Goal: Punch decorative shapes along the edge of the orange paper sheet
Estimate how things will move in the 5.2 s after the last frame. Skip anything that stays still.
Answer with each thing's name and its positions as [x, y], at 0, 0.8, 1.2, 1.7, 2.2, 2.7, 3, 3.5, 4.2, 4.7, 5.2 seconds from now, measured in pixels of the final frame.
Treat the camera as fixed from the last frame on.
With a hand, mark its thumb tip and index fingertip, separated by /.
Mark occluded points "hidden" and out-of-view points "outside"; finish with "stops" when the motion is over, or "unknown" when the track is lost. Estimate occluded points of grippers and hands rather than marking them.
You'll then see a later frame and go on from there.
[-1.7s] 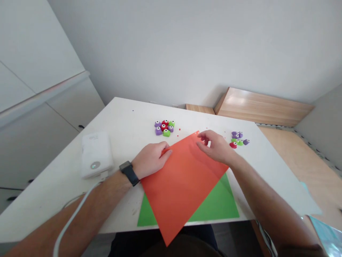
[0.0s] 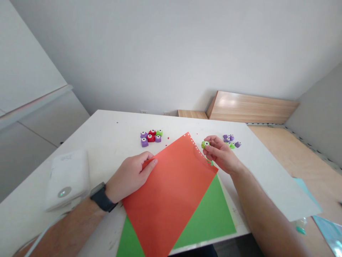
orange paper sheet: [168, 189] [168, 189] [168, 189] [169, 186] [169, 180] stops
small green craft punch: [205, 145] [199, 156] [205, 148] [216, 151] [214, 152] stops
left hand: [157, 160]/[153, 166] [157, 160]/[153, 165] [156, 160]/[153, 165] [156, 158]/[153, 161] [154, 156]/[152, 159] stops
right hand: [206, 146]/[206, 142] [197, 161]/[196, 155] [203, 152]/[203, 145] [217, 151]/[214, 149] [216, 151]/[211, 149] [215, 151]/[210, 150] [215, 151]/[210, 150] [217, 150]/[211, 149] [215, 152]/[210, 150] stops

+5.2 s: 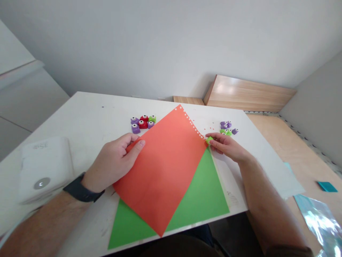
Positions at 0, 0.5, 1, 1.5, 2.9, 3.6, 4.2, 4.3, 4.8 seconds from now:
right hand: [209, 141]/[205, 137] [209, 141]/[205, 138] [209, 141]/[205, 138] [208, 144]/[206, 140] [204, 144]/[206, 141] [210, 136]/[209, 137] [212, 133]/[210, 134] stops

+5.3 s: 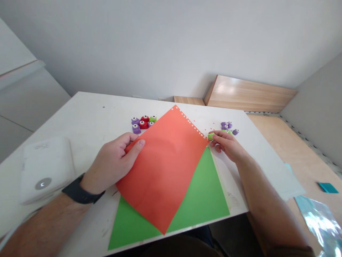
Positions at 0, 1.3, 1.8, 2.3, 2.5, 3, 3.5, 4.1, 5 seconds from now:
orange paper sheet: [163, 165] [164, 165] [164, 166] [163, 166] [163, 167] [164, 167] [163, 167] [164, 168] [165, 176]
small green craft punch: [211, 136] [212, 135] [217, 129] [217, 132] [217, 134] [220, 133] [222, 133] [226, 142] [219, 144]
left hand: [144, 142]/[142, 145] [145, 142]/[142, 145] [145, 143]/[143, 145] [145, 143]/[142, 145] [145, 142]/[143, 144] [145, 143]/[144, 144] [145, 143]/[143, 144] [146, 143]/[144, 144] [148, 147]/[151, 147]
right hand: [212, 136]/[210, 136] [211, 138]/[211, 130] [216, 133]/[218, 125] [215, 137]/[215, 128] [216, 137]/[217, 129] [223, 129]/[219, 128] [225, 127]/[219, 128] [221, 141]/[225, 141] [215, 130]/[217, 133]

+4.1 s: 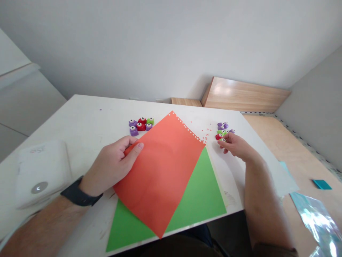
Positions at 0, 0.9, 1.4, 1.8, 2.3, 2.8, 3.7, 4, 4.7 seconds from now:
orange paper sheet: [161, 169] [163, 177] [166, 186] [164, 192] [164, 188] [161, 197] [157, 183] [157, 180] [158, 172]
small green craft punch: [222, 142] [215, 144] [215, 144] [215, 144] [215, 144] hidden hidden hidden hidden
small purple craft punch: [149, 127] [149, 127] [149, 127] [149, 128] [165, 122] [202, 133] stops
left hand: [143, 145]/[141, 146] [145, 148]/[148, 149] [149, 155]/[147, 161] [149, 157]/[145, 166] [149, 158]/[148, 162] [150, 156]/[147, 164] [146, 151]/[143, 157] unknown
right hand: [218, 141]/[222, 141] [211, 131]/[214, 134] [176, 132]/[179, 129] [149, 132]/[147, 124] [164, 123]/[169, 121] [196, 131]/[195, 132] [200, 130]/[198, 132] [197, 133]/[197, 133] [200, 131]/[199, 131]

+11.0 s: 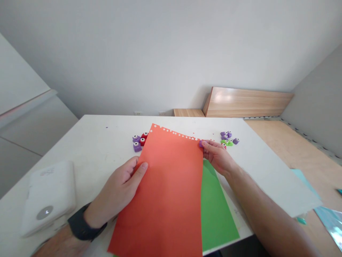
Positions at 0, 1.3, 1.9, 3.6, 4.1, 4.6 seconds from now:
small purple craft punch: [201, 144] [201, 144] [202, 145] [214, 138] [216, 138] [228, 141]
left hand: [150, 164]/[151, 166] [150, 164]/[149, 169] [151, 165]/[147, 172] unknown
right hand: [202, 142]/[200, 145] [202, 142]/[201, 144] [202, 142]/[201, 145] [211, 142]/[214, 134] [215, 142]/[217, 135] [226, 144]/[227, 139]

